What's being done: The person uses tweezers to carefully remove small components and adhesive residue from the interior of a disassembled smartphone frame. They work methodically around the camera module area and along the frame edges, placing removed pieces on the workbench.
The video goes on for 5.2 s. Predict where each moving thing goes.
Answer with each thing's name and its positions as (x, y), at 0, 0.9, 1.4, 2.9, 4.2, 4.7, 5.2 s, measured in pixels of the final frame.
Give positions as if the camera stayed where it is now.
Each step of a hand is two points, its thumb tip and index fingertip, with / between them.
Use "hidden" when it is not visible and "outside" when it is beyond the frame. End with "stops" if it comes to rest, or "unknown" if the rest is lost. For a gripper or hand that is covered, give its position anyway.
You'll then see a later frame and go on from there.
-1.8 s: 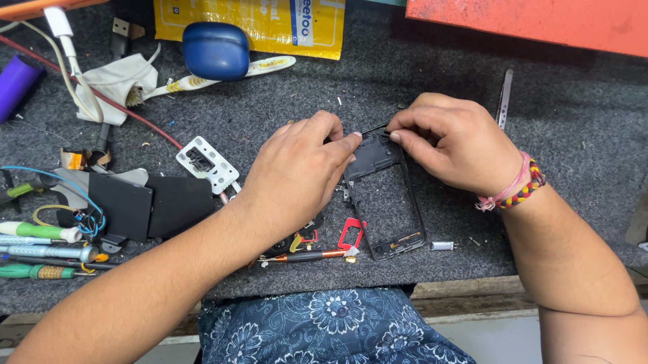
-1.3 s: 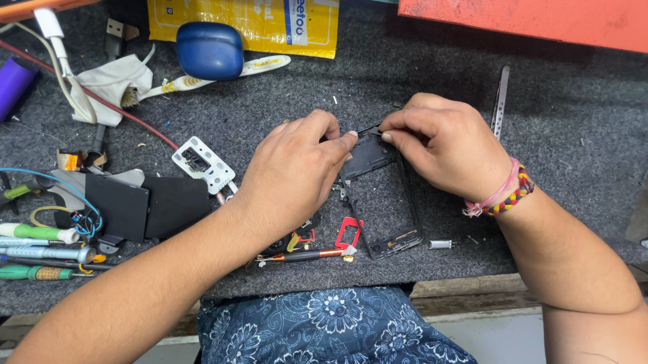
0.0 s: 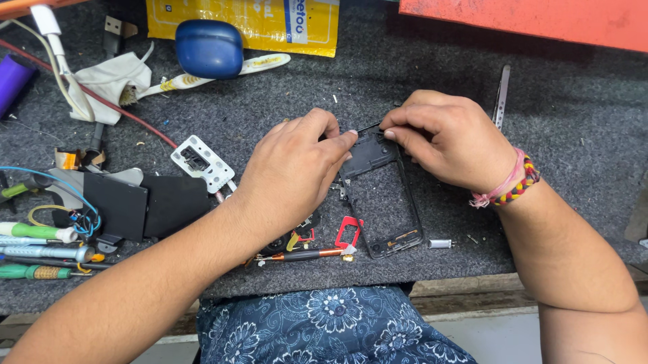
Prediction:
metal tweezers: (501, 102) (501, 102) (499, 120) (446, 112) (440, 110) (448, 109) (444, 114)
scalpel blade: hidden (404, 119) (424, 97) stops
left hand: (345, 162)/(353, 138) (343, 161)/(352, 139) (352, 159)/(349, 134) (350, 182)/(358, 138) stops
right hand: (391, 137)/(387, 127) (419, 123)/(415, 114) (492, 125)/(524, 110) (405, 126)/(422, 116) (398, 130)/(413, 123) (407, 130)/(420, 121) (403, 134)/(418, 125)

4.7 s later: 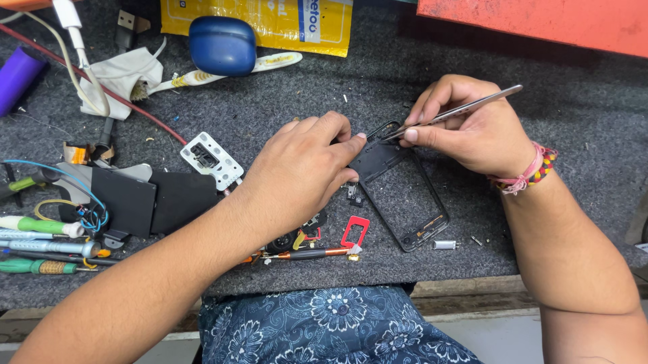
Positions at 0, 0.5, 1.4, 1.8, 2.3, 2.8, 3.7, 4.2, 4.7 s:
metal tweezers: (456, 111) (451, 116) (445, 114) (446, 114) (467, 122) (451, 149) (445, 140) (494, 110) (460, 118)
left hand: (355, 182)/(364, 140) (355, 183)/(363, 141) (355, 183)/(364, 141) (355, 184)/(362, 143) (360, 188)/(369, 140) (375, 182)/(375, 167) (367, 164)/(362, 155) (370, 164)/(347, 152) (360, 187)/(359, 161)
right hand: (413, 132)/(426, 122) (409, 135)/(424, 126) (412, 135)/(427, 124) (413, 138)/(428, 125) (425, 145)/(445, 131) (413, 167)/(431, 153) (419, 145)/(432, 134) (478, 101)/(478, 105) (424, 140)/(439, 126)

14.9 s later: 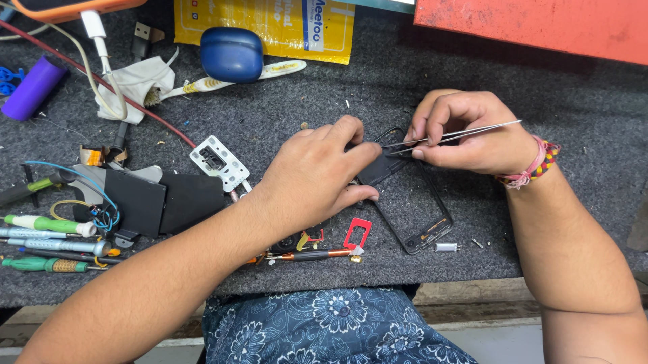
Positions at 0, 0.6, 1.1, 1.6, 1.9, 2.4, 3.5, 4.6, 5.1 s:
metal tweezers: (454, 135) (451, 131) (449, 131) (445, 131) (448, 128) (453, 132) (447, 136) (474, 127) (445, 144)
left hand: (374, 204)/(373, 154) (374, 204)/(368, 153) (373, 204)/(372, 147) (372, 203)/(371, 143) (373, 201)/(371, 142) (375, 188)/(369, 142) (373, 192)/(375, 168) (371, 189)/(370, 153) (367, 186)/(366, 153)
right hand: (421, 153)/(440, 147) (415, 148)/(437, 140) (413, 144)/(437, 138) (412, 145)/(437, 137) (413, 143)/(439, 133) (418, 147)/(448, 136) (410, 152)/(433, 141) (429, 129)/(455, 131) (404, 146)/(428, 150)

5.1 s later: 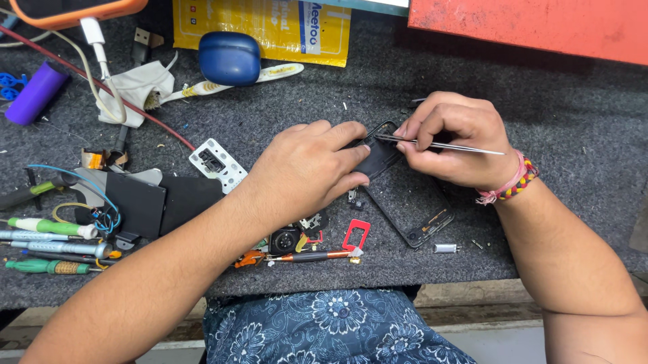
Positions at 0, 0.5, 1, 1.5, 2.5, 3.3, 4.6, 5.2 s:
black smartphone frame: (396, 185) (396, 185) (394, 185) (396, 184) (395, 184) (395, 185) (408, 162) (420, 164)
metal tweezers: (440, 145) (435, 149) (433, 156) (433, 159) (431, 159) (425, 168) (450, 163) (482, 153)
left hand: (364, 187)/(364, 154) (364, 185)/(363, 154) (362, 187)/(363, 154) (363, 185)/(363, 154) (362, 186)/(363, 155) (363, 184)/(364, 154) (365, 173)/(361, 130) (368, 186)/(396, 95)
right hand: (400, 147)/(424, 150) (398, 149)/(424, 152) (395, 150)/(423, 156) (397, 156)/(425, 160) (396, 153)/(422, 157) (394, 161)/(417, 165) (406, 167)/(430, 166) (437, 149)/(461, 150)

